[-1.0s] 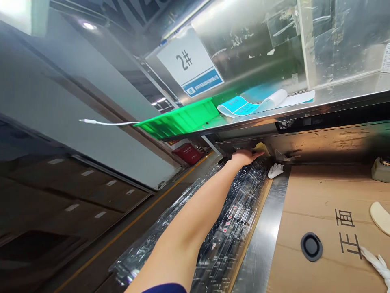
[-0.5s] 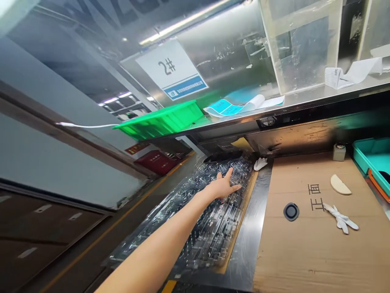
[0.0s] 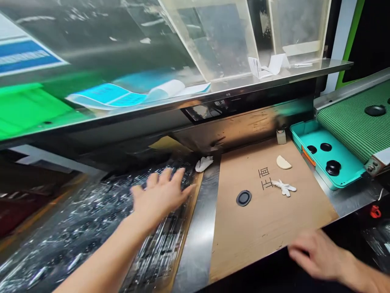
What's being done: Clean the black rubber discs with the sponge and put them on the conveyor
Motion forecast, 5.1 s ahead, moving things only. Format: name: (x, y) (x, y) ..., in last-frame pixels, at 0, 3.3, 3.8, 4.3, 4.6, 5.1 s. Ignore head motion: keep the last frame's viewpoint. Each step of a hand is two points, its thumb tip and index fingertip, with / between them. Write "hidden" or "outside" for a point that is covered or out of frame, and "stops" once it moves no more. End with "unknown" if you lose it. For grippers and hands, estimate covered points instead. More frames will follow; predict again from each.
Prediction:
black rubber disc: (375, 110) hidden (255, 174) (252, 173) (253, 174) (254, 177)
cream half-round sponge: (283, 163) hidden hidden (266, 166) (267, 166) (280, 156)

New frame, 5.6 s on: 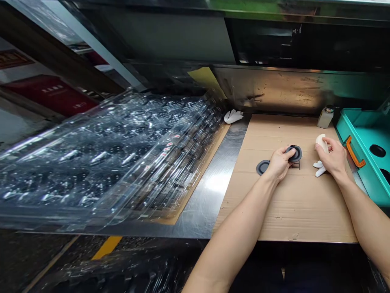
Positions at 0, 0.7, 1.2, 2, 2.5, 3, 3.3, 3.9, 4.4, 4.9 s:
black rubber disc: (294, 153) (292, 152) (289, 153) (295, 157) (294, 160) (298, 165) (301, 166) (302, 168) (294, 161) (295, 157)
cream half-round sponge: (322, 143) (299, 151) (319, 148) stops
small white cloth: (319, 168) (319, 168) (319, 168) (315, 150) (306, 154) (302, 157) (304, 157) (308, 157) (311, 157) (308, 166)
left hand: (298, 149)/(296, 148) (288, 146)/(297, 146) (283, 144)/(295, 147) (309, 154)/(304, 154) (303, 149)/(302, 154) (299, 148)/(303, 168) (305, 150)/(304, 173) (305, 154)/(305, 174) (292, 150)/(303, 158) (293, 146)/(302, 151)
right hand: (318, 145)/(322, 139) (298, 162)/(293, 155) (321, 146)/(319, 146) (315, 142)/(316, 149) (309, 155)/(303, 150) (303, 160)/(304, 164) (304, 161)/(305, 166) (306, 162)/(307, 167) (310, 153)/(309, 160) (301, 154)/(300, 156)

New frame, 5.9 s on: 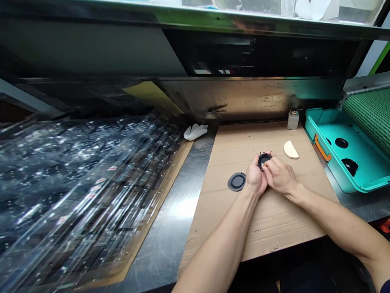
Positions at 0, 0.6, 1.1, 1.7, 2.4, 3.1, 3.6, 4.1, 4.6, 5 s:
black rubber disc: (264, 160) (260, 158) (269, 154) (260, 158) (264, 159) (267, 161) (269, 161) (264, 159) (260, 157) (271, 161)
cream half-round sponge: (291, 150) (289, 147) (258, 161) (270, 150) (289, 147) (271, 172) (276, 174) (294, 150) stops
left hand: (257, 154)/(270, 152) (250, 151)/(263, 149) (261, 150)/(267, 150) (258, 150)/(263, 148) (257, 152)/(268, 148) (265, 153)/(272, 152) (265, 154)/(273, 153) (256, 155)/(266, 149) (250, 149)/(266, 149) (286, 167)/(260, 140)
right hand: (266, 165)/(266, 166) (286, 150)/(289, 152) (265, 169)/(263, 162) (274, 156)/(275, 150) (287, 152)/(289, 142) (274, 166)/(269, 163) (276, 167)/(271, 166) (296, 147)/(294, 145) stops

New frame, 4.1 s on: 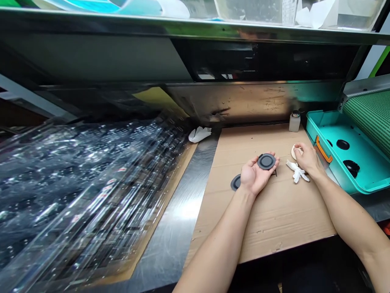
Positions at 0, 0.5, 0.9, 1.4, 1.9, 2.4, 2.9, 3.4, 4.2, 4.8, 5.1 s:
black rubber disc: (236, 182) (236, 182) (236, 182) (241, 185) (246, 187) (243, 206) hidden hidden (240, 197) stops
black rubber disc: (266, 161) (262, 159) (273, 163) (257, 161) (244, 183) (236, 202) (233, 202) stops
black rubber disc: hidden hidden hidden hidden hidden outside outside hidden hidden (270, 157) (267, 155)
cream half-round sponge: (295, 152) (295, 152) (295, 152) (296, 152) (296, 152) (296, 153) (298, 152) (300, 151) (273, 154) (276, 150) (273, 151)
left hand: (258, 157)/(268, 151) (253, 151)/(268, 151) (287, 168)/(262, 142) (252, 149)/(255, 161) (242, 173)/(237, 179) (247, 205)/(247, 191) outside unknown

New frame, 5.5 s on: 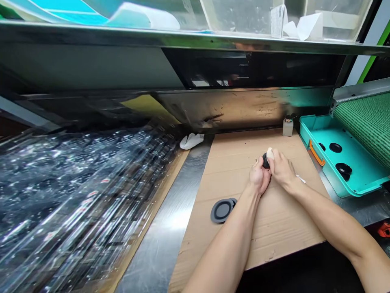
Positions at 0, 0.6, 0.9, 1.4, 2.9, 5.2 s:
black rubber disc: (266, 160) (264, 161) (265, 160) (259, 165) (270, 169) (273, 168)
cream half-round sponge: (270, 155) (268, 160) (280, 150) (283, 156) stops
small white cloth: (301, 179) (301, 179) (295, 177) (285, 174) (288, 120) (277, 163)
left hand: (262, 157)/(268, 153) (260, 157)/(266, 155) (256, 157)/(263, 153) (253, 159)/(259, 154) (257, 155)/(269, 159) (266, 157)/(276, 173)
right hand: (270, 160)/(270, 156) (270, 159)/(272, 156) (278, 155)/(280, 152) (282, 174)/(287, 174) (291, 118)/(290, 117) (275, 164)/(275, 166)

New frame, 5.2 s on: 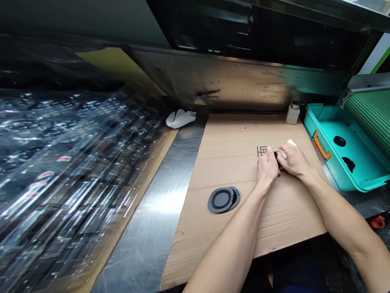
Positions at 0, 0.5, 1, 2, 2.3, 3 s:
black rubber disc: (277, 158) (276, 158) (273, 157) (268, 156) (267, 148) (259, 147)
cream half-round sponge: (291, 143) (291, 143) (291, 146) (290, 150) (269, 153) (282, 152)
small white cloth: (282, 153) (282, 156) (287, 150) (318, 157) (318, 157) hidden
right hand: (279, 153)/(279, 155) (279, 155)/(279, 157) (283, 148)/(281, 150) (286, 151)/(288, 146) (269, 155)/(266, 149) (288, 151)/(287, 144)

